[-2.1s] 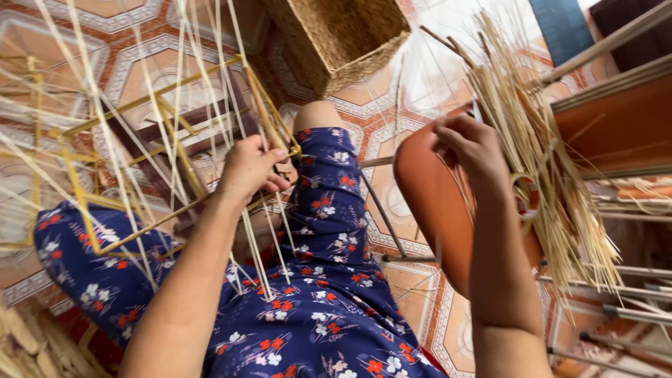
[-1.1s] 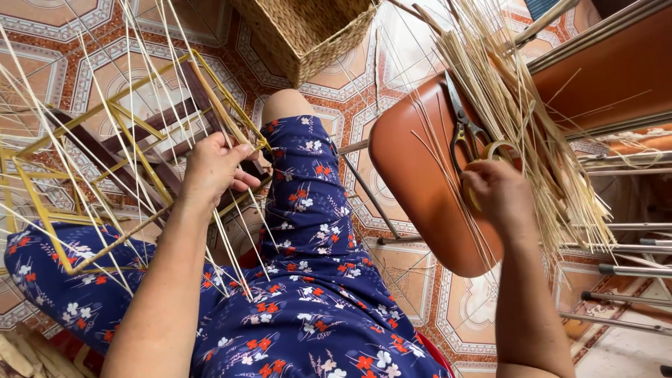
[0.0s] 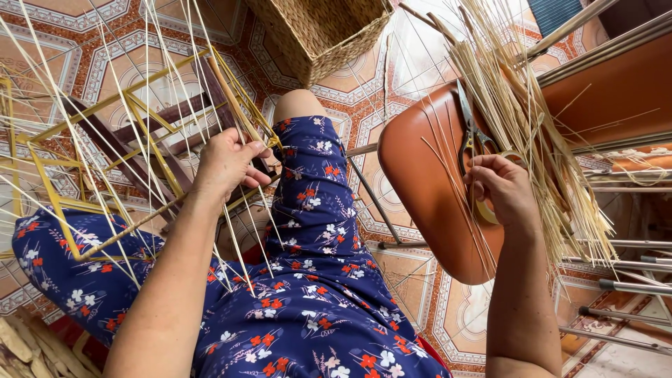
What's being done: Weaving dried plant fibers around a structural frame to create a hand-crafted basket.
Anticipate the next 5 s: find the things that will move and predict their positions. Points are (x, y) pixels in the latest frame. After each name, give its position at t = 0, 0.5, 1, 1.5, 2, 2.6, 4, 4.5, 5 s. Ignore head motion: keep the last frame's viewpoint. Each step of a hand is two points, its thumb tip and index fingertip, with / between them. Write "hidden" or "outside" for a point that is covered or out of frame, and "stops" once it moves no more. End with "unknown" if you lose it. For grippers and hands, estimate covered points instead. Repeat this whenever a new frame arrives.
thin pale reed strand: (471, 152) (472, 125) (473, 126) (423, 74) (321, 38) (438, 154) (353, 126) (347, 118) (349, 115)
flat tan fiber strip: (231, 97) (232, 98) (230, 99) (238, 98) (229, 98) (235, 99) hidden (294, 171) (294, 171)
left hand: (258, 143)/(260, 143) (258, 145)/(261, 146) (257, 145)/(260, 145) (258, 140)/(261, 145) (253, 144)/(256, 145) (257, 142)/(259, 144) (328, 187)/(341, 194) (336, 214)/(347, 219) (335, 192)/(351, 196)
right hand: (476, 166)/(474, 164) (467, 143)/(464, 144) (468, 153)/(460, 139) (449, 50)/(442, 46) (349, 21)/(341, 18) (450, 166)/(456, 159) (362, 101)/(359, 107) (350, 99)/(348, 104) (357, 52)/(347, 47)

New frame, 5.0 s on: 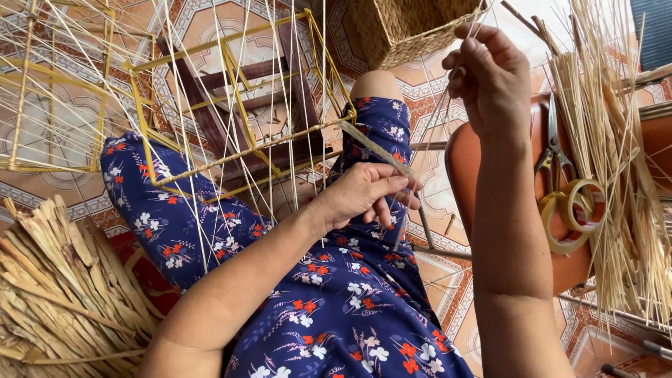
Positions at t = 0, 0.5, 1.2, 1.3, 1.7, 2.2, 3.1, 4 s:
thin pale reed strand: (441, 105) (453, 102) (463, 71) (464, 66) (471, 46) (415, 53) (338, 98) (340, 116)
flat tan fiber strip: (376, 149) (376, 149) (342, 111) (337, 113) (320, 88) (319, 74) (325, 67) (334, 127)
left hand: (403, 180)/(416, 188) (385, 182)/(389, 169) (340, 120)/(335, 119) (338, 117)/(333, 114) (332, 118)/(328, 117) (332, 115)/(325, 116) (330, 115)/(331, 114) (335, 118)/(339, 118)
right hand: (470, 40)/(460, 33) (496, 38)/(490, 42) (662, 97)/(649, 97) unknown

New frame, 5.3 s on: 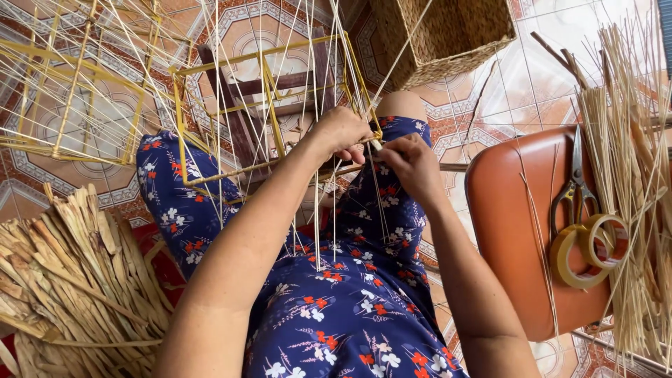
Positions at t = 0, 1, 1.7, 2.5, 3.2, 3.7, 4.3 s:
thin pale reed strand: (370, 131) (361, 72) (365, 130) (369, 89) (378, 76) (386, 65) (384, 59)
flat tan fiber strip: (376, 145) (386, 126) (389, 139) (375, 118) (399, 145) hidden hidden
left hand: (366, 132)/(366, 141) (366, 129)/(368, 126) (371, 132)/(369, 125) (376, 135)/(364, 135) (394, 122)/(395, 108) (382, 136)/(382, 123) (379, 137)/(378, 128)
right hand: (386, 152)/(387, 146) (398, 115)/(387, 122) (401, 130)/(400, 144) (383, 125)/(377, 110) (408, 143)/(408, 140) (383, 151)/(388, 146) (373, 139)/(394, 142)

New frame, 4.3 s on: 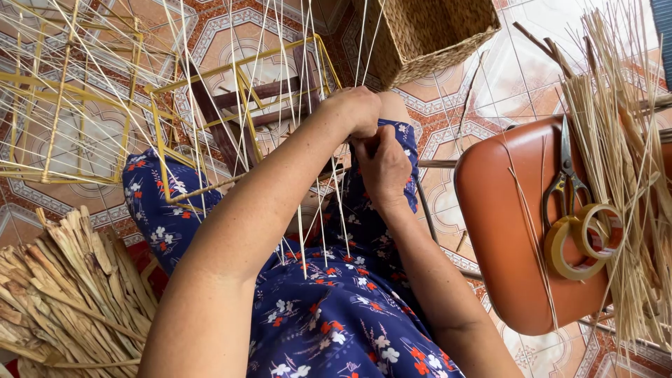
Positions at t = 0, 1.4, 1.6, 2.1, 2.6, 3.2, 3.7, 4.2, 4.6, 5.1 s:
yellow wire basket frame with reed spokes: (250, 119) (249, 119) (248, 118) (247, 120) (248, 118) (249, 119) (247, 121) (253, 117) (253, 123) (271, 133)
thin pale reed strand: (360, 58) (349, 58) (352, 57) (340, 59) (351, 59) (346, 58) (358, 64) (368, 69) (361, 81) (383, 104)
left hand: (362, 136)/(361, 127) (364, 146)/(354, 122) (364, 141)/(360, 116) (361, 135)/(358, 132) (362, 136)/(365, 121) (358, 126)/(367, 115) (353, 126)/(362, 119) (372, 128)/(368, 126) (365, 118)/(362, 123) (321, 138)/(326, 127)
right hand: (356, 139)/(377, 140) (369, 135)/(372, 134) (369, 137)/(372, 137) (367, 137)/(371, 137) (368, 136)/(374, 138) (364, 137)/(370, 134) (377, 125)/(375, 132) (379, 122)/(375, 126) (430, 139)/(423, 132) (616, 212)/(632, 218)

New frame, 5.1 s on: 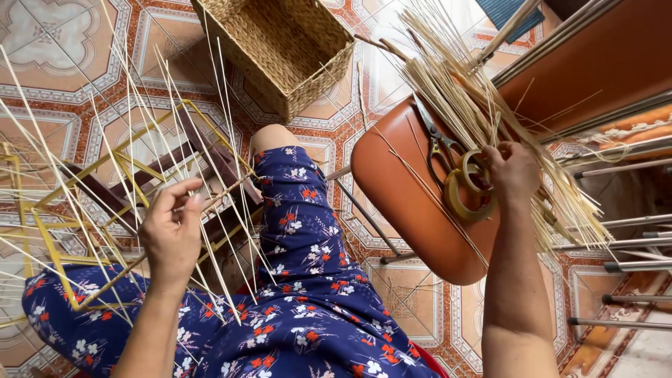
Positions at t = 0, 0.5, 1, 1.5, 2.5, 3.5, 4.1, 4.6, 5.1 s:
thin pale reed strand: (491, 142) (496, 140) (371, 166) (287, 189) (309, 216) (295, 199) (365, 152) (372, 135) (228, 151)
small bundle of thin reeds: hidden hidden (494, 127) (494, 127) (516, 136) (590, 72) outside (420, 79) (214, 140)
left hand: (198, 196)/(199, 185) (157, 249)/(157, 238) (299, 218)/(302, 199) (304, 192)/(314, 188) (307, 206)/(315, 202) (288, 185)/(300, 181) (380, 156)/(390, 152) (365, 154)/(350, 126) (234, 141)/(246, 138)
right hand: (487, 148)/(502, 147) (494, 143)/(494, 147) (393, 186)/(388, 188) (453, 159)/(448, 156) (522, 131)/(526, 134) (589, 62)/(585, 58) outside (432, 94)/(424, 97) (299, 122)/(291, 134)

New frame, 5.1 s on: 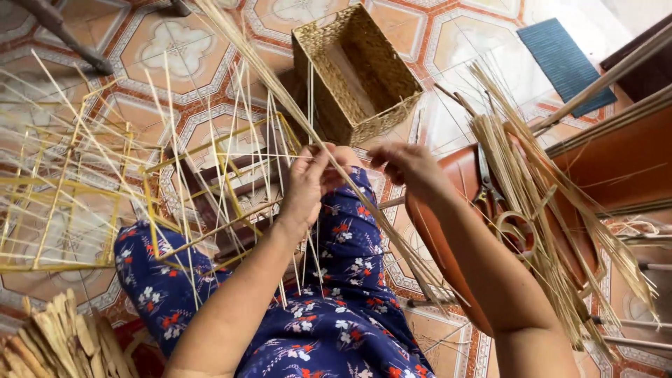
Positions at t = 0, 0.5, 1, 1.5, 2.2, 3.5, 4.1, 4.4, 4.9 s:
small bundle of thin reeds: (320, 145) (284, 174) (276, 165) (273, 168) (265, 166) (248, 140) (270, 147) (284, 156) (298, 162)
left hand: (328, 151)/(337, 151) (283, 167)/(291, 160) (279, 152)/(280, 146) (293, 157)/(285, 152) (268, 149)/(270, 140) (254, 129)/(260, 117) (275, 145)/(282, 140) (286, 151)/(292, 148) (298, 162)/(307, 158)
right hand: (385, 148)/(373, 157) (364, 94)/(354, 104) (313, 156)/(303, 153) (309, 179)/(308, 180) (509, 179)/(507, 174) (349, 212)/(346, 212) (360, 227)/(357, 223) (374, 232)/(371, 229) (370, 249)/(366, 245)

